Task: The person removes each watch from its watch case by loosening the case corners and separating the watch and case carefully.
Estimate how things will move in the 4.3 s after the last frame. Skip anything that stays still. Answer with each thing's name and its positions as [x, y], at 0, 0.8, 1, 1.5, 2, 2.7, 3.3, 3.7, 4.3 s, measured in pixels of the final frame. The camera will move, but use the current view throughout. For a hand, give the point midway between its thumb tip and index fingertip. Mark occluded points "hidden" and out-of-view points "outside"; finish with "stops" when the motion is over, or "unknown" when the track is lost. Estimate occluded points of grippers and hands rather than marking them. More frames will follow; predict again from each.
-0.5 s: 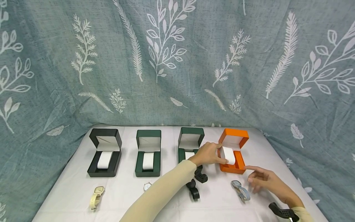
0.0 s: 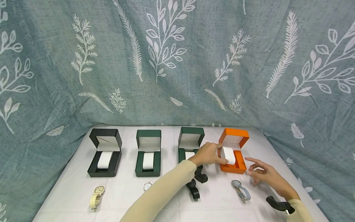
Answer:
left hand: [228, 151] [228, 152] [228, 152] [228, 152] [230, 152] [233, 151] [234, 153] [234, 153] [234, 156]
right hand: [248, 163] [243, 158] stops

